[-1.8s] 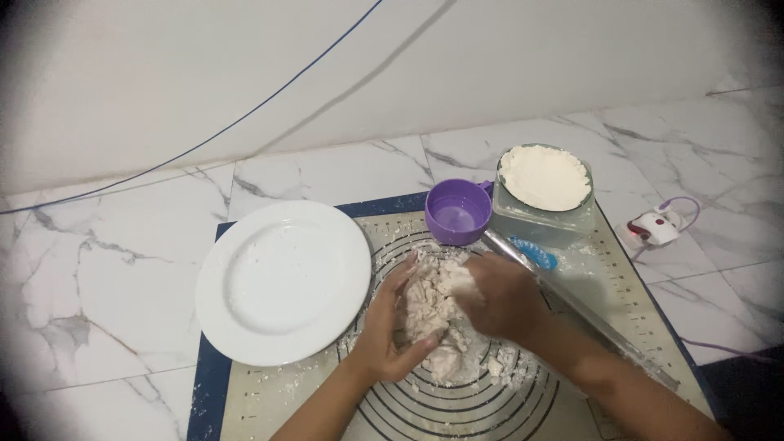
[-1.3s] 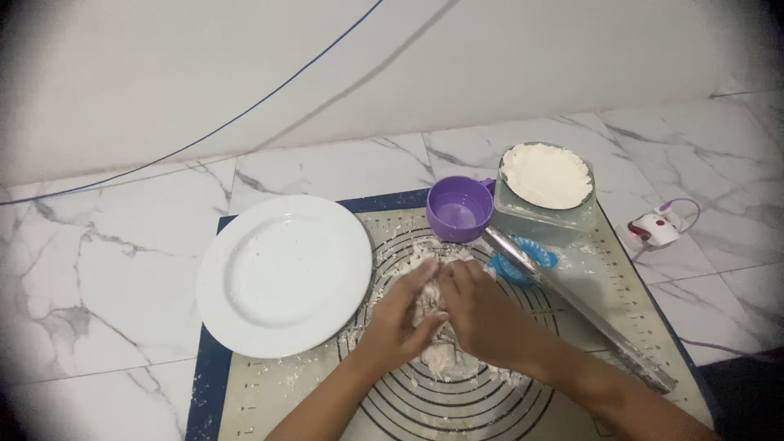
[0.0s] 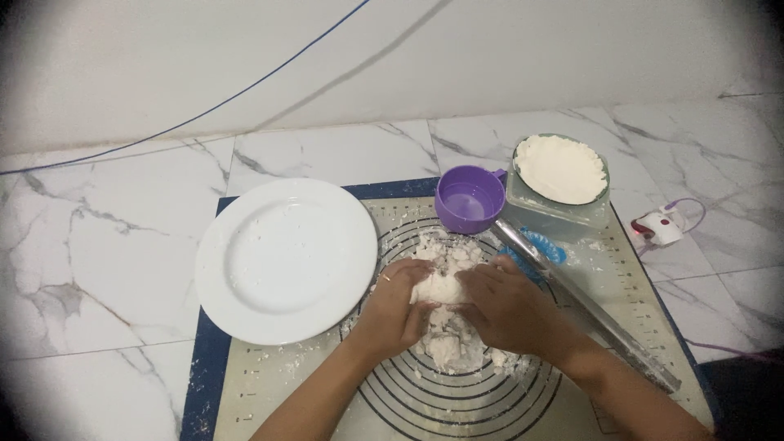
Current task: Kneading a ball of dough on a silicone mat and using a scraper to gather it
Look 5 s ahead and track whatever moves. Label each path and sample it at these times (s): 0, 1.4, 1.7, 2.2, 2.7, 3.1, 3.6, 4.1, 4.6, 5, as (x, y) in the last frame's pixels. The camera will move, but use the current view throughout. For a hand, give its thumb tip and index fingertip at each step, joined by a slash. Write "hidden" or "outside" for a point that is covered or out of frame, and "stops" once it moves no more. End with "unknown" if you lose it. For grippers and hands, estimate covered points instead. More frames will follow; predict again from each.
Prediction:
crumbly white dough: (442, 298) (438, 296) (437, 300) (440, 300) (431, 300) (422, 303) (437, 297) (440, 299) (435, 304) (434, 295)
left hand: (439, 301)/(430, 279) (427, 279)/(426, 268) (421, 274)/(426, 273) (410, 270)/(411, 262) (416, 271)/(414, 266) (410, 270)/(406, 271) (413, 269)/(406, 275) (421, 274)/(417, 268) (418, 287)/(423, 243) (469, 341)/(426, 241)
right hand: (453, 308)/(454, 282) (438, 286)/(436, 258) (439, 277)/(439, 257) (462, 277)/(470, 264) (421, 306)/(426, 251) (415, 294)/(418, 263) (451, 268)/(456, 263) (452, 275)/(462, 276) (436, 381)/(428, 270) (428, 362)/(429, 246)

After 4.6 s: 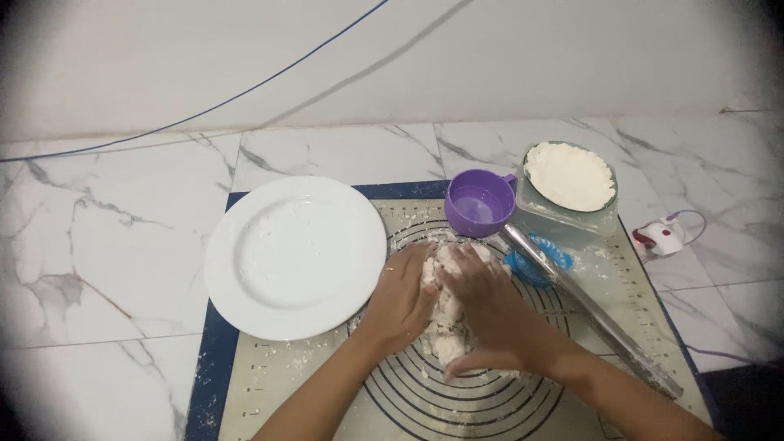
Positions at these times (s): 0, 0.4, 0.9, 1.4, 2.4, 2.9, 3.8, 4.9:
crumbly white dough: (446, 304) (444, 296) (443, 294) (441, 290) (449, 278) (444, 289) (443, 295) (442, 287)
left hand: (433, 286)/(436, 243) (481, 341)/(437, 241) (464, 351)/(436, 254) (463, 323)/(433, 253) (449, 288)/(427, 238) (433, 288)/(432, 241) (472, 355)/(436, 251) (463, 319)/(434, 250)
right hand: (443, 380)/(439, 270) (435, 362)/(439, 247) (435, 353)/(436, 255) (433, 343)/(437, 255) (436, 313)/(455, 243) (431, 348)/(436, 240) (443, 336)/(440, 246) (439, 333)/(443, 248)

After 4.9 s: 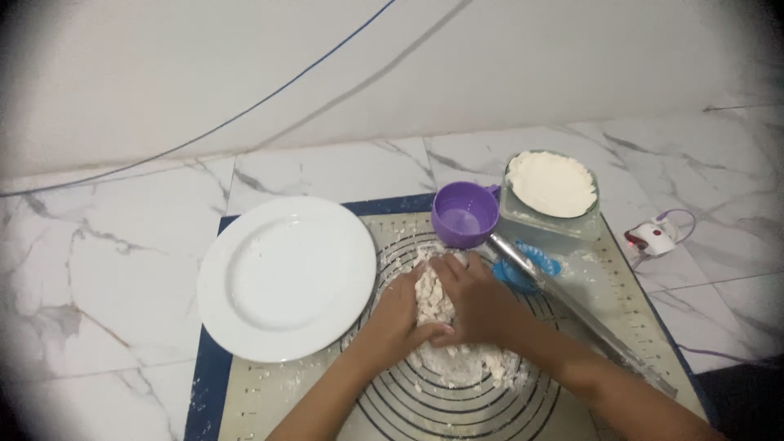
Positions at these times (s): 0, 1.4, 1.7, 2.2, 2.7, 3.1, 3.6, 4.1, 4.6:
crumbly white dough: (431, 299) (434, 293) (430, 293) (433, 294) (421, 288) (417, 291) (427, 299) (425, 325) (417, 328)
left hand: (451, 331)/(422, 263) (445, 297)/(427, 277) (447, 296)/(430, 265) (414, 300)/(404, 252) (366, 281)/(386, 247) (402, 277)/(385, 253) (404, 274)/(395, 253) (381, 288)/(379, 252) (377, 285)/(381, 248)
right hand: (431, 345)/(432, 260) (423, 328)/(428, 264) (424, 324)/(428, 266) (439, 325)/(439, 262) (423, 314)/(443, 255) (418, 320)/(435, 263) (437, 320)/(432, 259) (401, 294)/(405, 294) (398, 286)/(416, 302)

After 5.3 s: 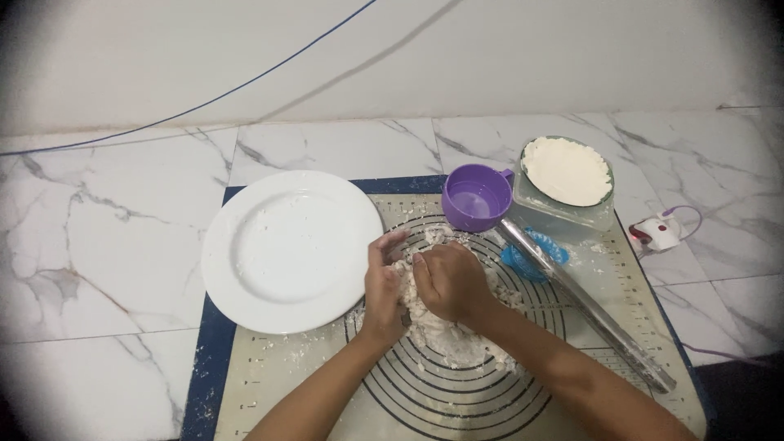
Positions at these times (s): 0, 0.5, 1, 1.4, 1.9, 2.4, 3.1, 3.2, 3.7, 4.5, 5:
crumbly white dough: (419, 304) (416, 292) (446, 285) (418, 272) (418, 273) (430, 284) (432, 281) (430, 284) (440, 301) (438, 297) (430, 282)
left hand: (385, 271)/(399, 233) (374, 258)/(396, 236) (396, 274)/(408, 237) (349, 260)/(388, 224) (353, 261)/(394, 224) (388, 267)/(402, 226) (430, 288)/(429, 234) (424, 281)/(428, 233) (431, 265)/(438, 248) (421, 265)/(439, 234) (438, 272)/(429, 243)
right hand: (419, 257)/(427, 283) (432, 252)/(437, 276) (490, 233)/(477, 197) (402, 277)/(410, 258) (404, 283)/(406, 252) (442, 275)/(436, 255) (426, 273)/(430, 253) (426, 270)/(429, 252) (431, 272)/(429, 257) (418, 354)/(434, 245) (423, 328)/(423, 253)

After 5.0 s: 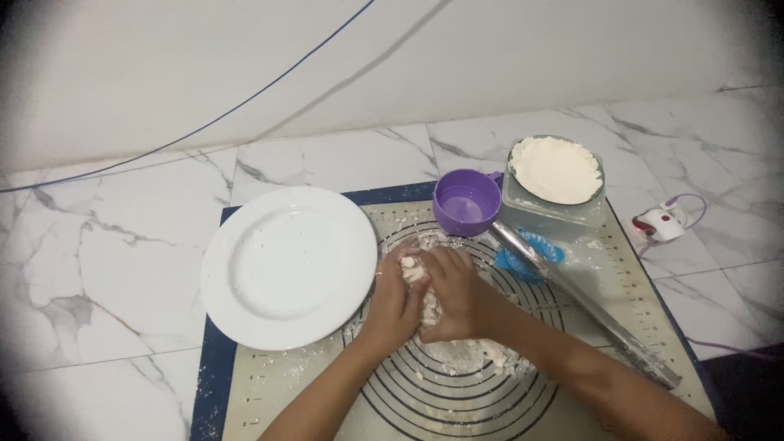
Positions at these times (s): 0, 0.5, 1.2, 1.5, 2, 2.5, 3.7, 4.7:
crumbly white dough: (424, 288) (424, 279) (433, 296) (421, 285) (415, 288) (424, 294) (440, 299) (449, 288)
left hand: (428, 278)/(419, 249) (421, 276)/(411, 245) (455, 329)/(432, 255) (415, 296)/(415, 248) (412, 287)/(401, 254) (408, 270)/(418, 283) (412, 270)/(422, 287) (426, 280)/(426, 259)
right hand: (420, 334)/(416, 259) (415, 328)/(413, 256) (432, 324)/(422, 276) (420, 266)/(421, 264) (412, 285)/(410, 281) (418, 270)/(423, 290) (421, 238)/(432, 275) (478, 286)/(461, 271)

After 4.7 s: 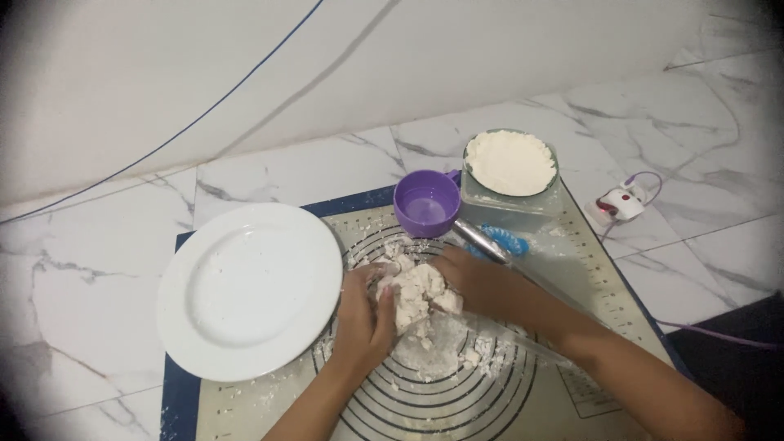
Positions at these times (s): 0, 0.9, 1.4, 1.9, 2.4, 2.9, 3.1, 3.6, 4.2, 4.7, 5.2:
crumbly white dough: (416, 292) (432, 298) (434, 302) (421, 299) (406, 295) (422, 286) (425, 285) (432, 295) (413, 305) (407, 299) (429, 298)
translucent plastic scraper: (521, 342) (521, 342) (492, 317) (463, 292) (417, 291) (430, 344) (437, 350) (431, 361) (437, 285) (416, 291) (541, 243)
left hand: (388, 288)/(387, 266) (428, 320)/(423, 280) (451, 352)/(430, 287) (443, 329)/(415, 284) (418, 302)/(407, 307) (399, 287)/(400, 313) (400, 288)/(393, 318) (396, 285)/(406, 303) (412, 308)/(404, 292) (407, 297)/(389, 281) (381, 280)/(381, 276)
right hand: (448, 285)/(430, 271) (479, 305)/(469, 241) (477, 340)/(506, 333) (473, 300)/(492, 309) (410, 302)/(416, 300) (412, 336)/(420, 327) (422, 345)/(430, 338) (432, 385)/(427, 341) (446, 298)/(444, 276) (434, 310)/(425, 285) (559, 249)/(570, 253)

